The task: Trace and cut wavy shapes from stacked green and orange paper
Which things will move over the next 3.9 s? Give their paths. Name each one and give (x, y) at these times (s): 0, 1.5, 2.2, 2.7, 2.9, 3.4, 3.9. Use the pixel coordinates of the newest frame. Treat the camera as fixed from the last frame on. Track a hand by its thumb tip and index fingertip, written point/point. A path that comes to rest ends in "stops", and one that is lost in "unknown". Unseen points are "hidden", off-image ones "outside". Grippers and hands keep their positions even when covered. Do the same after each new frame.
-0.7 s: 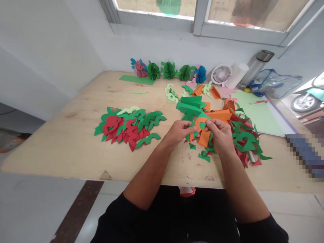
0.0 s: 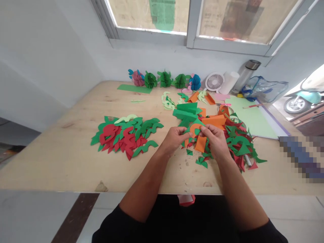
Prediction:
folded green paper stacked with orange wavy template: (195, 130) (205, 142) (225, 137) (229, 121) (226, 126) (219, 136) (162, 136)
white pen: (248, 161) hidden hidden hidden (251, 134) (238, 143) (167, 149)
pile of green and red paper scraps: (236, 140) (227, 145) (229, 137) (233, 124) (236, 127) (239, 128) (239, 128)
creased orange paper strip: (214, 121) (214, 121) (214, 119) (208, 112) (211, 112) (213, 113) (213, 113)
left hand: (198, 134)/(192, 138) (205, 148)/(195, 149) (223, 139)/(217, 144) (227, 118)/(223, 120) (228, 129)/(221, 131) (222, 142)/(219, 143) (168, 142)/(168, 140)
right hand: (200, 127)/(201, 134) (248, 160)/(246, 157) (238, 150)/(235, 141) (243, 132)/(239, 125) (253, 137)/(249, 133) (250, 155)/(245, 147) (176, 182)/(173, 163)

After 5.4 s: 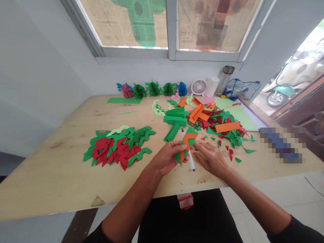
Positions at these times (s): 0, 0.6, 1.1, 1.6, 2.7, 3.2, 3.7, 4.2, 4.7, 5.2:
folded green paper stacked with orange wavy template: (186, 144) (194, 146) (191, 152) (192, 153) (192, 153) (193, 156) (191, 158) (189, 159) stops
white pen: (190, 157) (197, 154) (214, 145) (213, 155) (212, 161) (208, 158) (207, 156) (204, 171) (198, 172) (198, 172)
left hand: (189, 146)/(190, 148) (198, 148)/(196, 152) (191, 155)/(187, 158) (191, 156)/(188, 157) (192, 154)/(189, 158) (194, 157)/(189, 161) (189, 158)/(187, 163) (186, 160)/(185, 162) (187, 159)/(185, 163) (178, 157)/(179, 161)
right hand: (198, 151)/(192, 145) (196, 148)/(197, 153) (198, 143)/(196, 139) (195, 153)/(197, 150) (195, 152)/(198, 150) (192, 151)/(196, 148) (193, 149)/(196, 146) (196, 163)/(192, 160) (192, 165)/(187, 162) (191, 165)/(188, 164)

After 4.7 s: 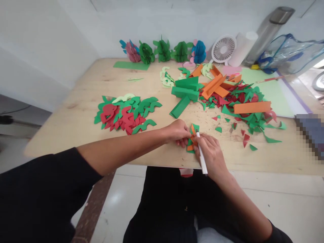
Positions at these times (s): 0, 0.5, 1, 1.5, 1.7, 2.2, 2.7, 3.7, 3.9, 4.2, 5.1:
left hand: (192, 138)/(189, 142) (182, 134)/(183, 138) (183, 145)/(189, 142) (181, 145)/(186, 143) (182, 146)/(187, 145) (181, 147)/(186, 146) (183, 148)/(187, 147) (183, 147)/(186, 146) (183, 147)/(186, 146) (183, 147)/(186, 146) (187, 140)/(190, 136)

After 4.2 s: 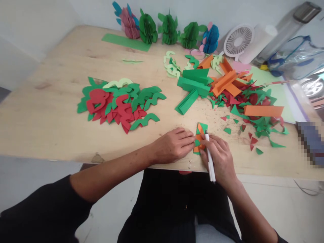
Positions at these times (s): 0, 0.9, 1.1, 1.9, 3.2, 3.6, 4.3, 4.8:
left hand: (192, 149)/(193, 147) (196, 141)/(198, 137) (196, 141)/(199, 137) (196, 141)/(196, 138) (196, 141)/(199, 135) (196, 142)/(199, 135) (193, 146)/(199, 136) (194, 147)/(199, 135)

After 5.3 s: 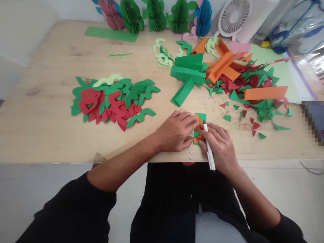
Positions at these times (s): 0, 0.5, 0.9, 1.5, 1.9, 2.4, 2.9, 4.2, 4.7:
white pen: (209, 146) (208, 147) (208, 148) (208, 148) (226, 130) (225, 129) (221, 125) (219, 128) (219, 128)
right hand: (200, 140)/(198, 136) (200, 140)/(198, 136) (200, 140)/(197, 136) (202, 139)/(196, 134) (214, 121)/(204, 114) (206, 119)/(202, 117) (203, 116)/(201, 115) stops

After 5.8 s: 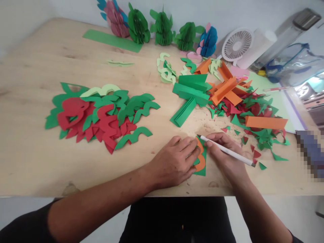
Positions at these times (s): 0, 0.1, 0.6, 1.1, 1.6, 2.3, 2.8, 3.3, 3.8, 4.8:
white pen: (226, 151) (227, 150) (230, 148) (228, 145) (227, 145) (226, 146) (226, 149) (227, 150) (229, 154) (235, 164)
right hand: (206, 141)/(206, 140) (207, 142)/(208, 142) (207, 141)/(206, 140) (207, 140)/(207, 141) (206, 140)/(206, 142) (204, 140)/(204, 142) (205, 141)/(205, 144) (206, 142)/(207, 145) (207, 145)/(209, 148) (212, 153)/(212, 155)

